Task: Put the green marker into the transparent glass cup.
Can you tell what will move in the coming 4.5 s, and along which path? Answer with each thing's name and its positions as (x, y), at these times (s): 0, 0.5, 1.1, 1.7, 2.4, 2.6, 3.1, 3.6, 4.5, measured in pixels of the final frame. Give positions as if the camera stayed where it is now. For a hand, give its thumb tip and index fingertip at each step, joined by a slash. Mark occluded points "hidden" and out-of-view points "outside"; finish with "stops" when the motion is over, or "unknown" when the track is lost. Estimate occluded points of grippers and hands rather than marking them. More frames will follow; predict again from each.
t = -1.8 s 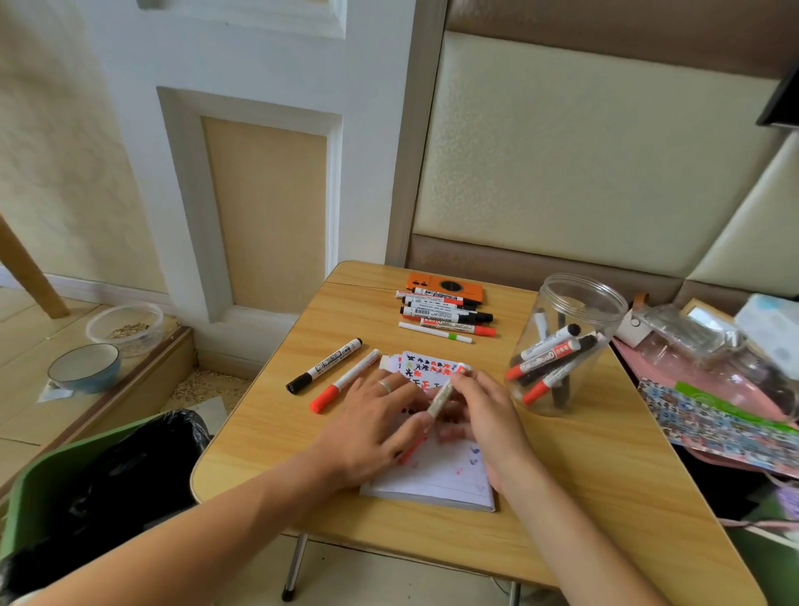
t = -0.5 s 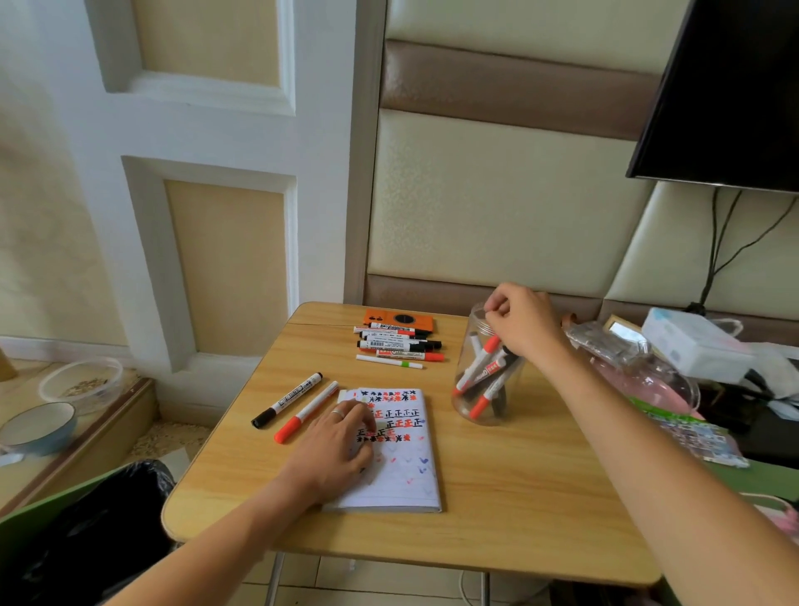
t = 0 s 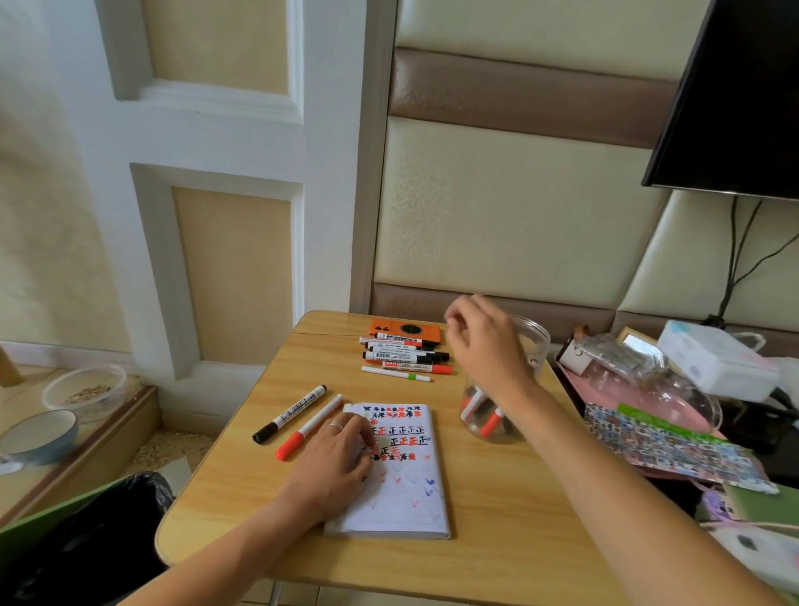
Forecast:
thin white marker with green band: (397, 374) (387, 371) (397, 358) (414, 428) (383, 444) (379, 444) (420, 425) (432, 426) (460, 433)
left hand: (368, 453)/(375, 443) (370, 451)/(371, 441) (377, 448)/(377, 431) (376, 434)/(367, 450) (373, 434)/(370, 451) (372, 437)/(371, 449) (376, 447)/(373, 445) (394, 471)/(404, 431) (413, 481)/(411, 433)
right hand: (455, 317)/(451, 321) (417, 367)/(412, 369) (400, 370)/(402, 372) (429, 422)/(430, 423) (380, 443)/(380, 442) (377, 449)/(382, 446) (425, 425)/(410, 413) (432, 427)/(425, 425) (427, 440)/(436, 444)

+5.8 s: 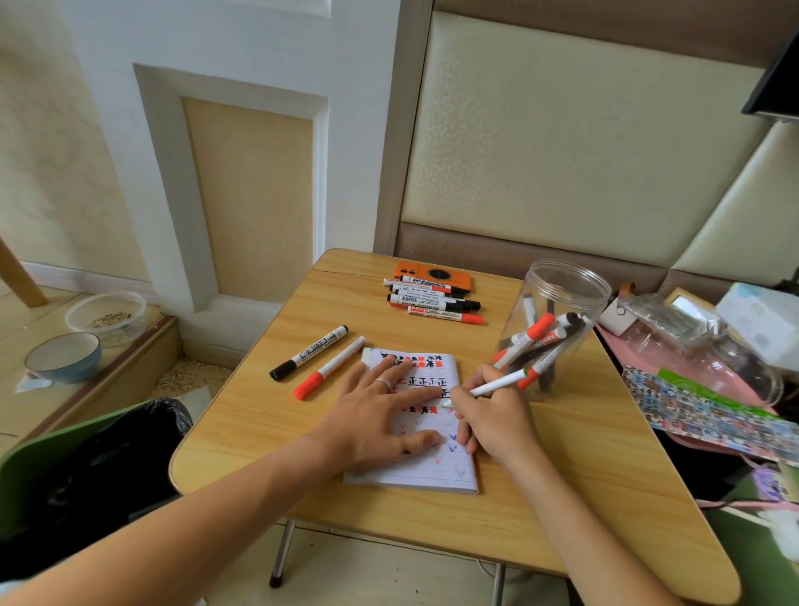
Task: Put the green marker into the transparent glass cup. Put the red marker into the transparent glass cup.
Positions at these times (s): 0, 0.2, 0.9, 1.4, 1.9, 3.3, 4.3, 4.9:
thin white marker with green band: (487, 387) (485, 388) (484, 389) (486, 388) (485, 388) (420, 394) (435, 386) (638, 238)
left hand: (439, 431)/(439, 384) (439, 431)/(439, 383) (438, 431)/(439, 384) (439, 432)/(440, 384) (405, 401)/(382, 382) (421, 391)/(412, 385) (413, 403)/(408, 385) (413, 415)/(418, 387)
right hand: (455, 392)/(468, 397) (452, 395)/(464, 401) (451, 395)/(463, 400) (454, 391)/(464, 398) (447, 389)/(460, 397) (438, 374)/(435, 381) (440, 379)/(442, 371) (650, 227)/(659, 216)

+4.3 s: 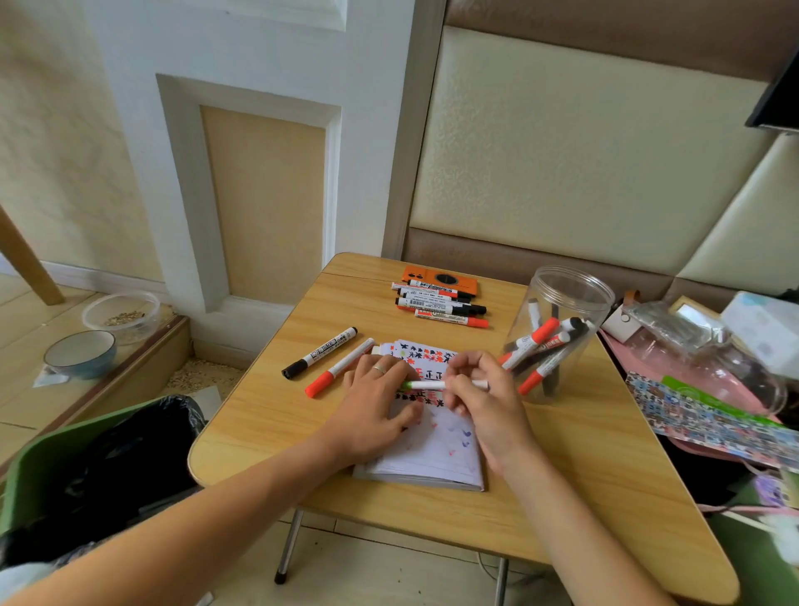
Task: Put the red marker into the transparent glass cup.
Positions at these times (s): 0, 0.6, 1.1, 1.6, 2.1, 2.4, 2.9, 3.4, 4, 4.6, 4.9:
thin white marker with green band: (442, 385) (630, 247) (530, 341) (519, 335) stops
red marker with printed label: (451, 317) (451, 317) (451, 317) (451, 317) (451, 317) (439, 324) (430, 322) (464, 361) (432, 389) (424, 389) (454, 382)
left hand: (420, 402)/(416, 385) (420, 414)/(425, 387) (421, 414)/(425, 388) (408, 384)/(414, 384) (407, 386)/(412, 380) (408, 387)/(413, 382) (408, 388)/(408, 372) (421, 380)/(417, 385) (427, 383)/(420, 395) (415, 379)/(413, 393) (419, 381)/(413, 383)
right hand: (447, 380)/(449, 371) (651, 236)/(660, 225) (550, 294)/(559, 320) (505, 266)/(506, 258) (464, 324)/(460, 298) (458, 324)/(449, 306) (446, 331)/(441, 319) (472, 353)/(475, 354) (432, 394)/(434, 393) (418, 396)/(423, 392) (441, 384)/(449, 382)

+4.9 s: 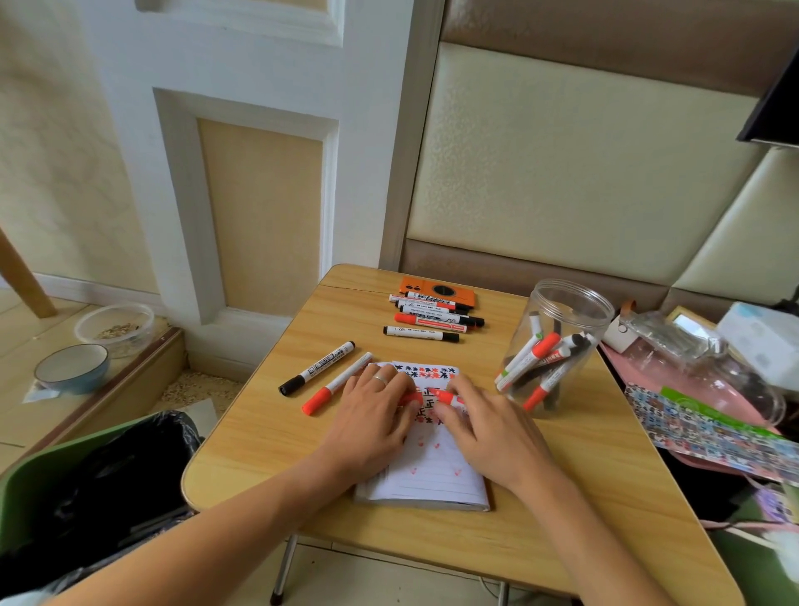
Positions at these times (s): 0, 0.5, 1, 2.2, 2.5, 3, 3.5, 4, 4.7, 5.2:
red marker with printed label: (454, 400) (486, 406) (516, 403) (502, 403) (500, 400) (500, 400) (506, 404) (499, 403) (486, 403) (466, 400)
left hand: (418, 398)/(412, 399) (415, 429)/(445, 384) (441, 447)/(451, 400) (454, 453)/(451, 404) (455, 452)/(450, 404) (454, 451)/(450, 405) (453, 451)/(450, 402) (454, 451)/(450, 398) (407, 408)/(417, 384) (409, 407)/(427, 396)
right hand: (441, 401)/(448, 399) (490, 389)/(470, 374) (485, 396)/(481, 396) (462, 410)/(474, 414) (460, 408)/(470, 412) (458, 406)/(471, 411) (467, 408)/(477, 415) (458, 412)/(469, 419) (442, 395)/(450, 402) (474, 382)/(444, 395)

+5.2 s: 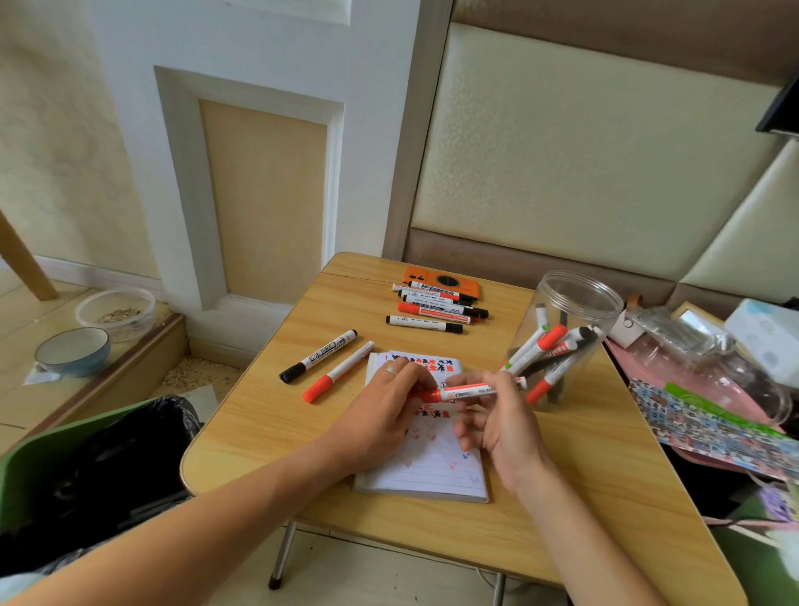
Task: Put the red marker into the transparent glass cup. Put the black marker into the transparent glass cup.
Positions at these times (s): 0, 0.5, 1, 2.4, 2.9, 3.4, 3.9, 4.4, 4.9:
red marker with printed label: (469, 391) (432, 398) (428, 400) (533, 343) (545, 333) stops
white marker with black cap: (424, 324) (424, 324) (424, 324) (424, 324) (424, 324) (420, 333) (447, 353) (451, 393) (426, 391)
left hand: (411, 397)/(429, 387) (440, 411)/(443, 383) (433, 402)/(433, 392) (412, 393)/(423, 389) (405, 388)/(418, 386) (405, 389)/(418, 387) (423, 388)/(418, 376) (428, 384)/(418, 398) (428, 387)/(411, 407)
right hand: (478, 373)/(447, 386) (447, 387)/(446, 397) (441, 391)/(443, 404) (552, 286)/(559, 322) (470, 289)/(459, 291) (441, 332)/(432, 315) (438, 369)/(442, 364) (471, 386)/(476, 391) (430, 404)/(435, 403)

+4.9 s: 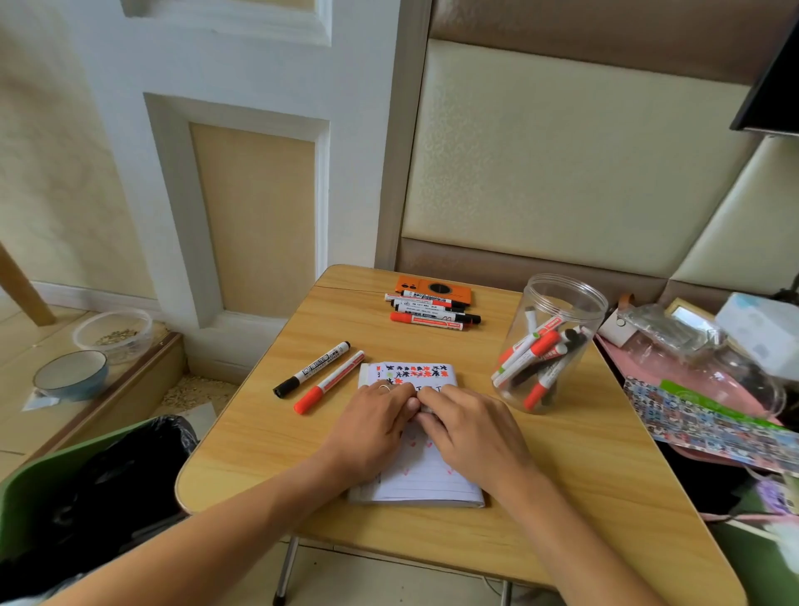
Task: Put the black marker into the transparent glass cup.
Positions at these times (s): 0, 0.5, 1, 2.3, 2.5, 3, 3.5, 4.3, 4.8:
white marker with black cap: (417, 399) (417, 402) (458, 387) (433, 407) (432, 406) (434, 406) (433, 407) (433, 405) (450, 399)
left hand: (419, 395)/(404, 415) (416, 396)/(404, 415) (404, 396)/(401, 390) (378, 410)/(394, 384) (382, 411)/(396, 383) (382, 412)/(396, 383) (381, 411)/(394, 383) (380, 413)/(393, 387) (375, 406)/(388, 396)
right hand: (421, 412)/(427, 410) (414, 408)/(420, 404) (463, 390)/(455, 383) (397, 414)/(405, 423) (396, 411)/(403, 421) (398, 412)/(406, 422) (399, 415)/(406, 427) (399, 409)/(407, 421) (415, 396)/(415, 406)

